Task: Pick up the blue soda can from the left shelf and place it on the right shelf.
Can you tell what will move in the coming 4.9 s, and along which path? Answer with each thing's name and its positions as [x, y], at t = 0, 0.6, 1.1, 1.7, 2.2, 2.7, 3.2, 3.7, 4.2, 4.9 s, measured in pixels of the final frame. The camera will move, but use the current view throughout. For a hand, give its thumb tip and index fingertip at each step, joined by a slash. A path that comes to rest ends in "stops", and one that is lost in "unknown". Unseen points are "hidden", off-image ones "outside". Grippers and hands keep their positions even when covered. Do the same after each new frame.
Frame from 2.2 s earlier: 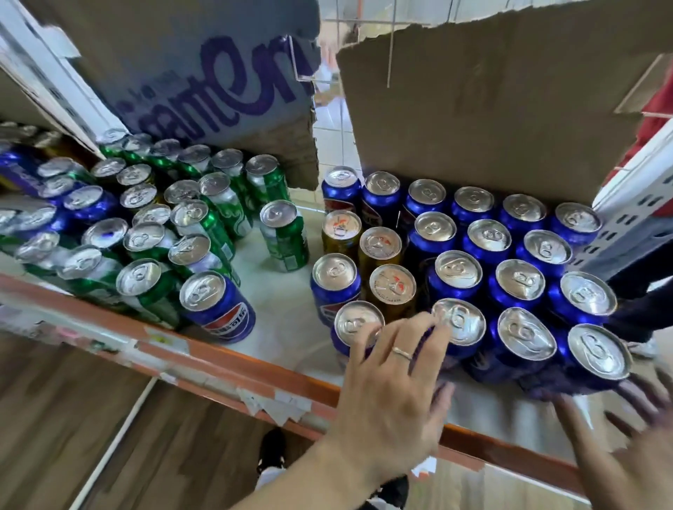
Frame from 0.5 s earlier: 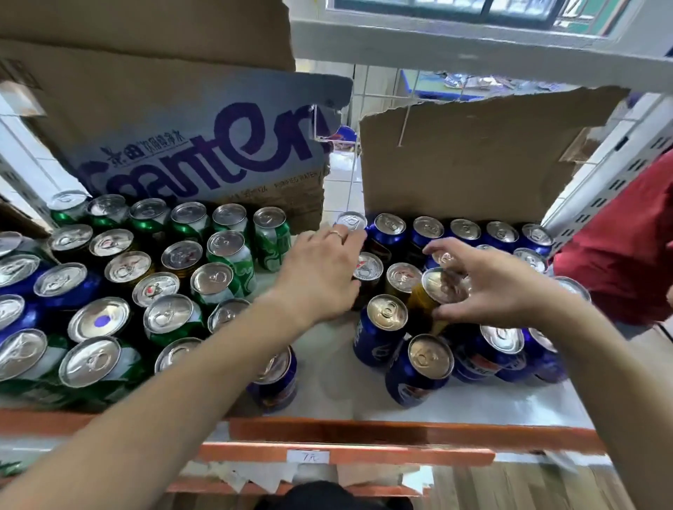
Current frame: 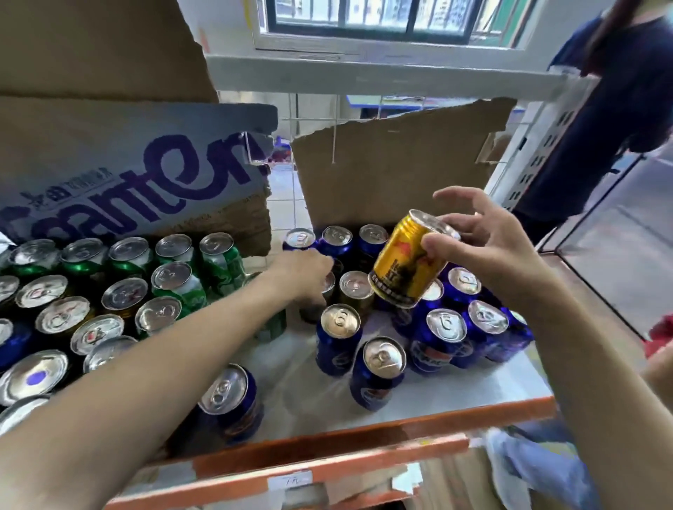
yellow Red Bull can: [412, 259] [318, 267] [115, 353] outside hidden hidden outside outside outside outside
yellow Red Bull can: [319, 292] [221, 243] outside hidden hidden hidden hidden outside outside outside
left hand: [325, 301]/[323, 272] [210, 236]/[217, 200] outside unknown
right hand: [422, 245]/[431, 198] [315, 244]/[332, 214] [71, 330]/[105, 267] unknown

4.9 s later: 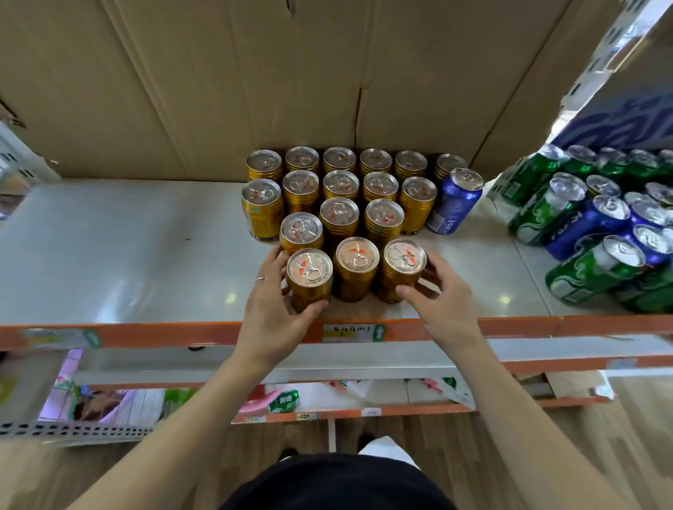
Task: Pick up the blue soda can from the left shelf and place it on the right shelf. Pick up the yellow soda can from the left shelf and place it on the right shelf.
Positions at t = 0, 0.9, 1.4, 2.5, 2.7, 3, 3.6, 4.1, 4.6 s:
blue Pepsi can: [648, 217] [648, 217] [648, 217] [648, 217] [648, 217] [648, 217] [648, 217] [638, 220] outside
yellow Red Bull can: hidden hidden outside outside outside outside outside [659, 202] outside
left hand: [327, 303]/[290, 245] [345, 270]/[320, 216] [507, 313]/[508, 252] outside outside outside outside/[657, 181] [655, 240]/[622, 210] outside/[668, 168]
right hand: [397, 290]/[413, 249] [435, 262]/[457, 227] [637, 299]/[666, 254] outside outside outside outside [651, 218]/[633, 209] outside

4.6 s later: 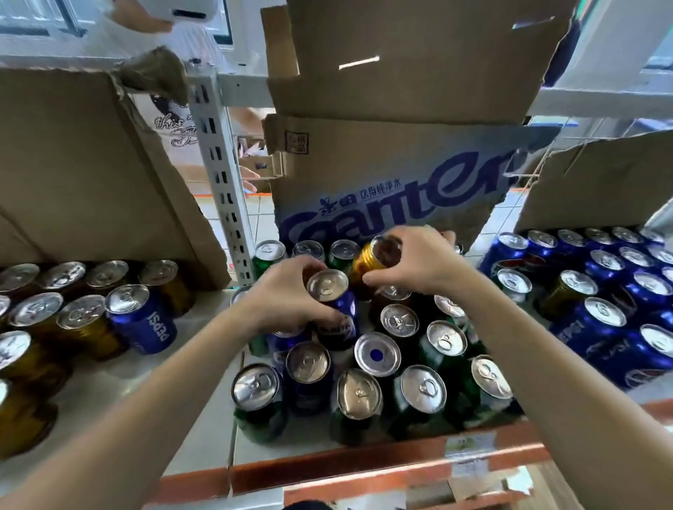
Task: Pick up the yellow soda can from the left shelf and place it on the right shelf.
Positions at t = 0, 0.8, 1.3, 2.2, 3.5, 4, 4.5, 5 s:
blue Pepsi can: [333, 305] [349, 299] [460, 366] outside outside [665, 294] [642, 314] [633, 313]
yellow Red Bull can: [373, 263] [454, 346] [654, 474] outside outside outside outside outside
left hand: [346, 320]/[333, 272] [356, 244]/[382, 269] [497, 310]/[490, 325] outside outside outside/[648, 261] outside/[627, 289] outside/[620, 286]
right hand: [360, 276]/[381, 250] [466, 361]/[444, 324] [640, 487]/[627, 405] outside outside outside outside outside

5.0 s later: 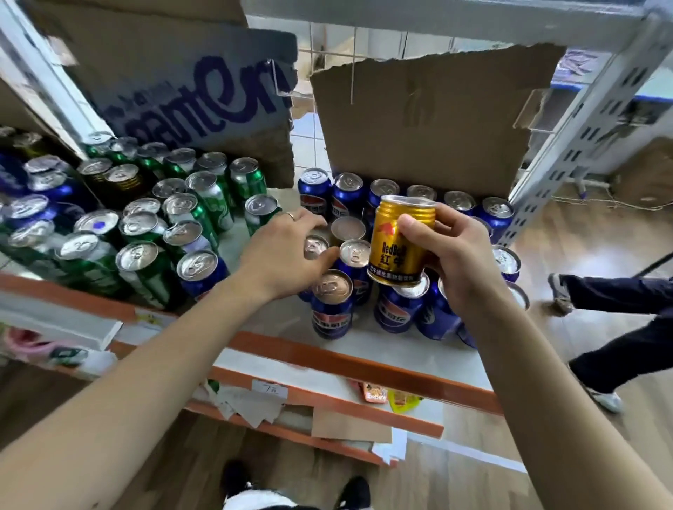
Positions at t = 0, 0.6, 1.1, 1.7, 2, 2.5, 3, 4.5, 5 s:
yellow Red Bull can: [401, 241] [55, 218] outside outside outside outside outside stops
left hand: [342, 248]/[326, 224] outside outside outside outside outside outside outside [35, 262]/[84, 219]
right hand: [402, 225]/[400, 209] [11, 197]/[46, 187] outside outside outside outside outside outside [44, 292]/[97, 246]

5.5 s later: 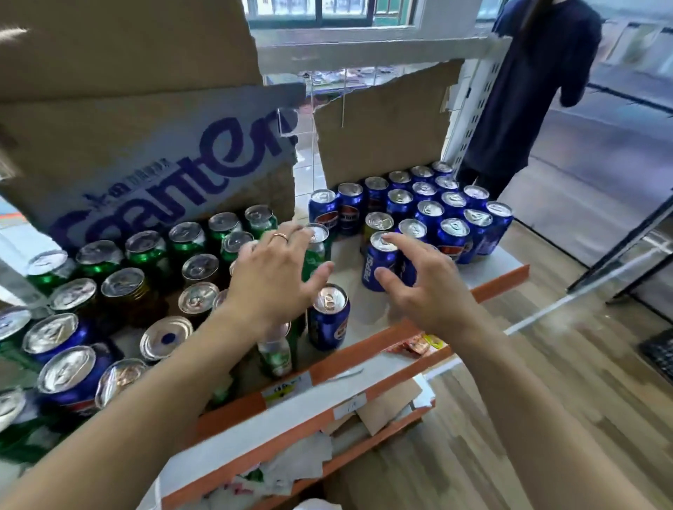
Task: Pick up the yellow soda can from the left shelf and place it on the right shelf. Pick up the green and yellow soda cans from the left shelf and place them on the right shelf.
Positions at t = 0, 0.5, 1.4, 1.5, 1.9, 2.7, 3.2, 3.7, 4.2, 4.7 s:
yellow Red Bull can: [376, 229] [371, 229] [423, 165] [437, 170] [413, 193] [235, 232] [164, 259] [155, 272] [60, 272] outside
green Sprite can: [317, 248] [319, 248] [328, 187] [332, 185] [347, 210] [121, 274] [96, 290] [120, 315] hidden hidden
left hand: [331, 262]/[309, 231] [324, 264]/[319, 222] [321, 153]/[338, 163] [318, 150]/[344, 161] [338, 172]/[354, 185] [123, 233]/[106, 233] [120, 282]/[85, 250] [141, 325]/[114, 296] [22, 334]/outside outside
right hand: [378, 272]/[384, 234] [382, 224]/[367, 204] [445, 127]/[416, 143] [453, 135]/[420, 146] [426, 156]/[388, 170] [224, 190]/[201, 202] [142, 231]/[151, 211] [128, 261]/[152, 214] [26, 265]/[51, 205] outside

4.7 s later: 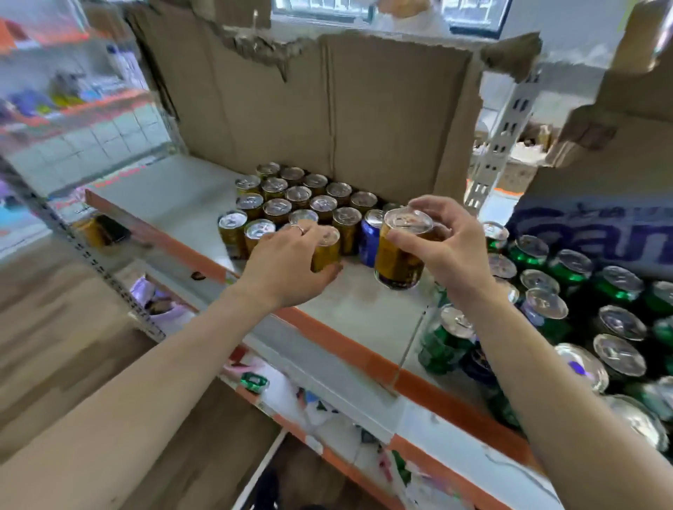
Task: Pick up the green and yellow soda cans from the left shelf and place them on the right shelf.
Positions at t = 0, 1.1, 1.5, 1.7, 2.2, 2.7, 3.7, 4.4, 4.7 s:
yellow Red Bull can: [403, 248] [311, 268] [319, 269] [319, 269] [319, 269] [319, 269] hidden hidden hidden
blue Pepsi can: [371, 236] [371, 236] [371, 236] [371, 236] [379, 246] [532, 287] outside outside outside
left hand: [341, 264]/[328, 230] [290, 254]/[285, 240] [346, 240]/[346, 213] [379, 236]/[385, 199] [382, 251]/[394, 216] [560, 310]/[572, 249] outside outside outside
right hand: [386, 235]/[406, 204] [299, 272]/[322, 251] [359, 258]/[380, 231] [379, 253]/[402, 226] [402, 250]/[429, 220] [601, 322]/[631, 280] outside outside outside

